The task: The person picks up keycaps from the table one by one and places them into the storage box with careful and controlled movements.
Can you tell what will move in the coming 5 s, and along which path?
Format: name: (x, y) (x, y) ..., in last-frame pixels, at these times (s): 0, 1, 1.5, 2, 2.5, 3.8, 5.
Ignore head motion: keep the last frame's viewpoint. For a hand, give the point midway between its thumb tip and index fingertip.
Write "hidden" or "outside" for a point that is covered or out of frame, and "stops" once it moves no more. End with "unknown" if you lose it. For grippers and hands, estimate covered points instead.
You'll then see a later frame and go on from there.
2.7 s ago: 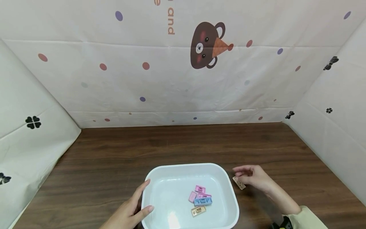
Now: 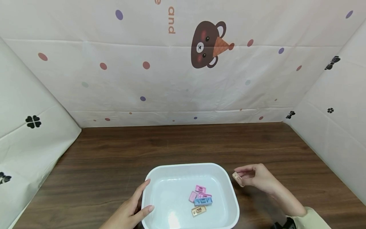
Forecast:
beige rectangular keycap: (238, 179) (237, 174) (236, 172) (231, 170) (228, 169) (211, 183) (207, 193)
right hand: (239, 177) (239, 172) (238, 170) (234, 170) (229, 169) (211, 184) (207, 194)

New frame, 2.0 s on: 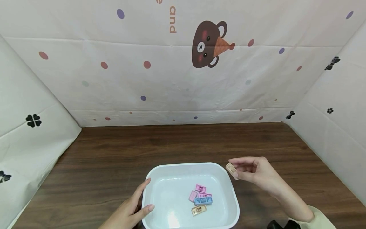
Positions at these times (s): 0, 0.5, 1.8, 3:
beige rectangular keycap: (232, 170) (228, 168) (211, 183) (207, 192)
right hand: (234, 169) (229, 168) (211, 184) (207, 194)

